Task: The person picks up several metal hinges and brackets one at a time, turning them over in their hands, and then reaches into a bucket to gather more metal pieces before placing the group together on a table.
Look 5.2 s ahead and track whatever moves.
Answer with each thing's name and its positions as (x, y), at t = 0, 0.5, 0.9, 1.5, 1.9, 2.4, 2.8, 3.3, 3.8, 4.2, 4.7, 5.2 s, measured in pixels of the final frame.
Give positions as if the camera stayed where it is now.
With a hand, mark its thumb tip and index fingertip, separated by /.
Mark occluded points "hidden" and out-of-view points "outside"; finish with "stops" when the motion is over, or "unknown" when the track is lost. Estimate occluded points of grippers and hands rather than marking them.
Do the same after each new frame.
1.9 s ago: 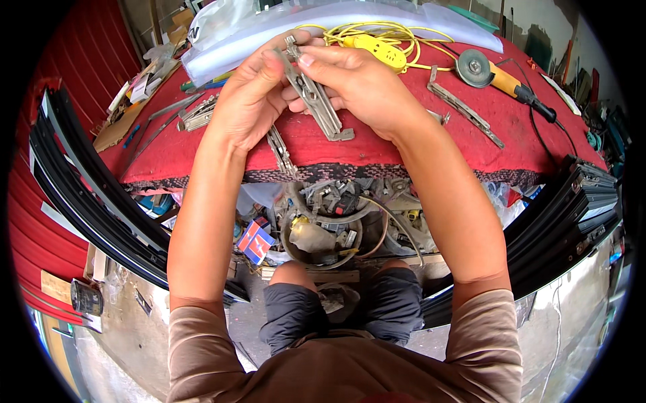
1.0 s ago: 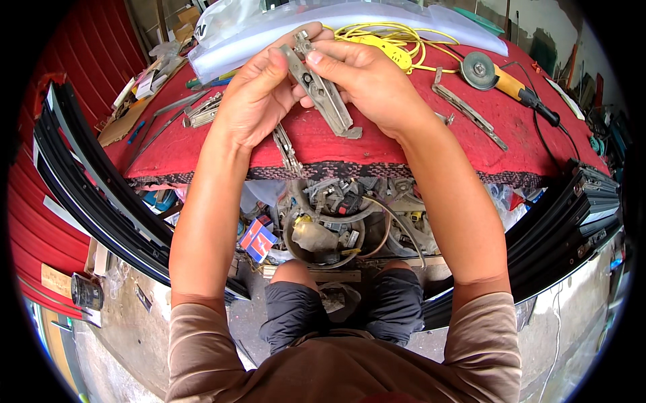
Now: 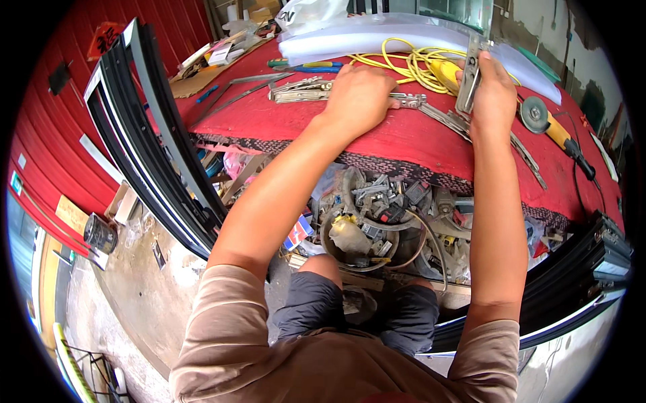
folding metal window hinge: (469, 79) (447, 82) (413, 116) (402, 112) stops
left hand: (392, 104)/(391, 90) (352, 98)/(350, 86) (392, 94)/(393, 78) (377, 85)/(381, 74) (381, 81)/(385, 74) (388, 86)/(372, 63) (387, 89)/(375, 71) (386, 86)/(382, 80) (381, 94)/(375, 87) (389, 101)/(383, 89) (385, 102)/(379, 90) (388, 84)/(368, 58)
right hand: (486, 53)/(470, 53) (450, 53)/(439, 55) (403, 86)/(389, 94) (393, 95)/(394, 94) (392, 71)/(386, 71) (378, 72)/(377, 68) (381, 70)/(380, 67) (366, 55)/(363, 73) (362, 69)/(356, 85) (367, 67)/(367, 81) (371, 66)/(365, 80) (389, 57)/(381, 65)

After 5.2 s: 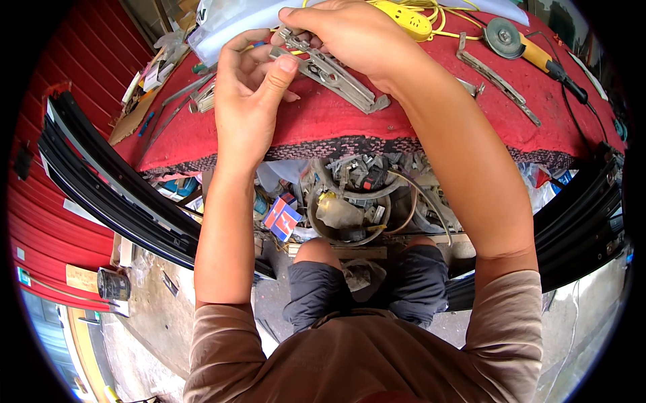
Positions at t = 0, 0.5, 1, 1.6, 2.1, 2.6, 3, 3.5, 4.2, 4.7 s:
left hand: (292, 51)/(268, 29) (292, 58)/(285, 34) (288, 49)/(291, 34) (298, 63)/(270, 32) (299, 55)/(268, 28) (298, 57)/(271, 29) (301, 60)/(268, 30) (300, 60)/(269, 30) (299, 56)/(279, 33) (301, 59)/(280, 34)
right hand: (286, 18)/(289, 31) (274, 33)/(285, 52) (263, 46)/(274, 62) (281, 36)/(293, 43) (276, 36)/(279, 49) (270, 42)/(271, 54) (284, 31)/(296, 39) (277, 39)/(288, 52) (273, 40)/(276, 63) (281, 32)/(286, 53)

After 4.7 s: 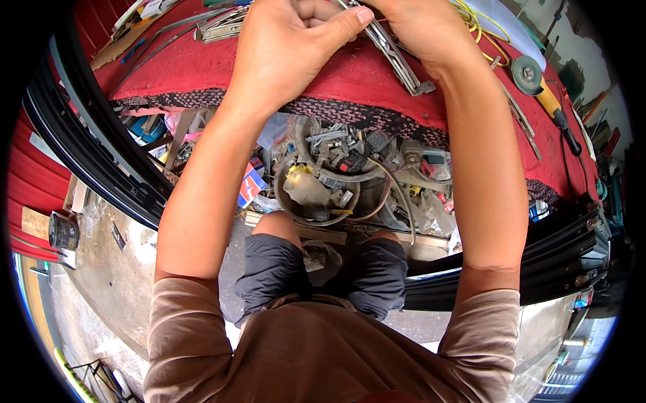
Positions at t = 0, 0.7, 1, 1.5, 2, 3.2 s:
right hand: outside/(336, 5) outside outside/(350, 8) outside/(340, 4) outside/(343, 9) outside/(332, 17)

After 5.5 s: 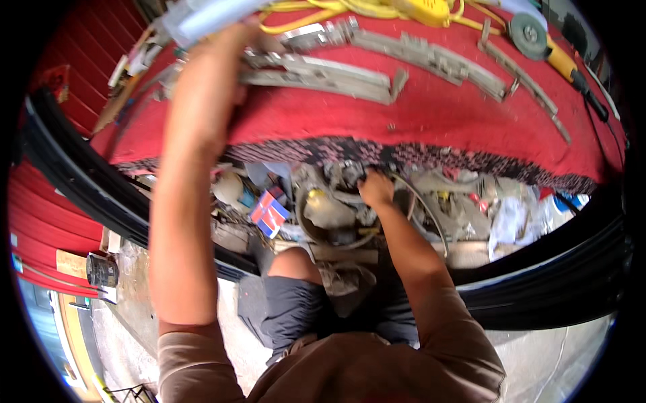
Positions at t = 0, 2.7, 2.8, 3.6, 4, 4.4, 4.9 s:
L-shaped metal corner bracket: hidden (346, 114) (350, 122) (291, 163) (272, 167) (285, 176) (337, 164)
left hand: (251, 16)/(266, 36) (131, 117)/(144, 104) (204, 169)/(212, 162) (296, 189)/(305, 181) (290, 184)/(292, 177) (307, 191)/(299, 183) (317, 212)/(313, 204)
right hand: (365, 177)/(373, 168) (359, 103)/(355, 112) (364, 111)/(357, 125) (312, 163)/(305, 170) (298, 198)/(300, 180) (315, 194)/(316, 193) (348, 167)/(345, 175)

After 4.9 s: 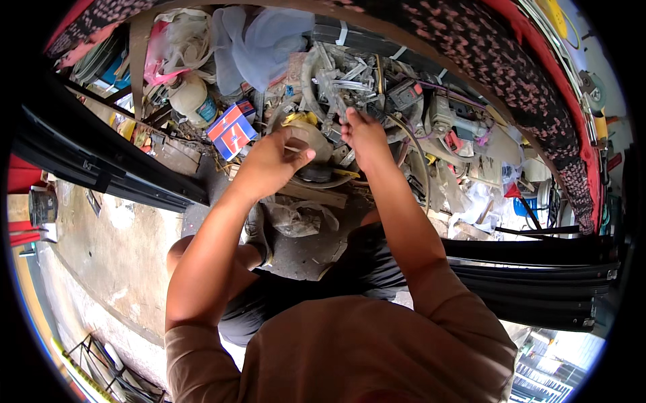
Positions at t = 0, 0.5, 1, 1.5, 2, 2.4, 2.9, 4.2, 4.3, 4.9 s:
left hand: (309, 155)/(303, 142) (304, 173)/(296, 154) (306, 177)/(297, 160) (313, 192)/(308, 169) (306, 194)/(300, 170) (306, 198)/(300, 174) (302, 204)/(294, 183) (310, 202)/(303, 177) (311, 199)/(304, 176) (320, 165)/(315, 112)
right hand: (348, 108)/(341, 116) (392, 82)/(400, 67) (410, 109)/(416, 89) (392, 82)/(400, 69) (393, 78)/(399, 77) (381, 85)/(390, 78) (378, 72)/(386, 67) (374, 86)/(388, 79) (373, 93)/(385, 85) (321, 151)/(332, 127)

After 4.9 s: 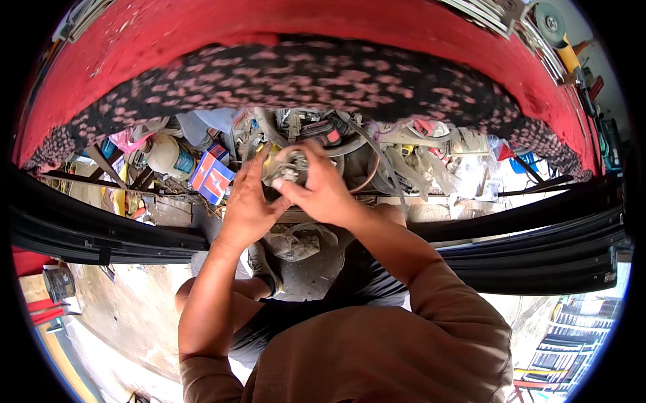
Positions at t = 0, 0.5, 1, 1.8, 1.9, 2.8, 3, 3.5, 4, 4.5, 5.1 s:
bundle of metal hinges: (287, 169) (255, 187) (238, 204) (247, 194) (247, 192) (251, 187) (248, 193) (247, 193) (245, 195) (245, 195) (252, 192)
slim shiny metal bracket: (297, 105) (297, 105) (297, 105) (297, 105) (297, 105) (297, 105) (297, 105) (300, 107) (348, 78) hidden hidden
left hand: (287, 194)/(266, 146) (272, 196)/(269, 183) (251, 209)/(251, 196) (258, 199)/(262, 186) (257, 199)/(261, 185) (261, 192)/(265, 177) (257, 196)/(262, 182) (259, 197)/(261, 187) (255, 201)/(259, 187) (256, 201)/(260, 188) (264, 198)/(267, 183)
right hand: (281, 181)/(286, 156) (343, 82)/(357, 80) (342, 86)/(355, 85) (370, 66)/(368, 69) (367, 67)/(367, 72) (365, 68)/(368, 70) (347, 77)/(352, 73) (319, 105)/(323, 103) (360, 77)/(367, 66) (325, 109)/(328, 97) (338, 74)/(342, 69)

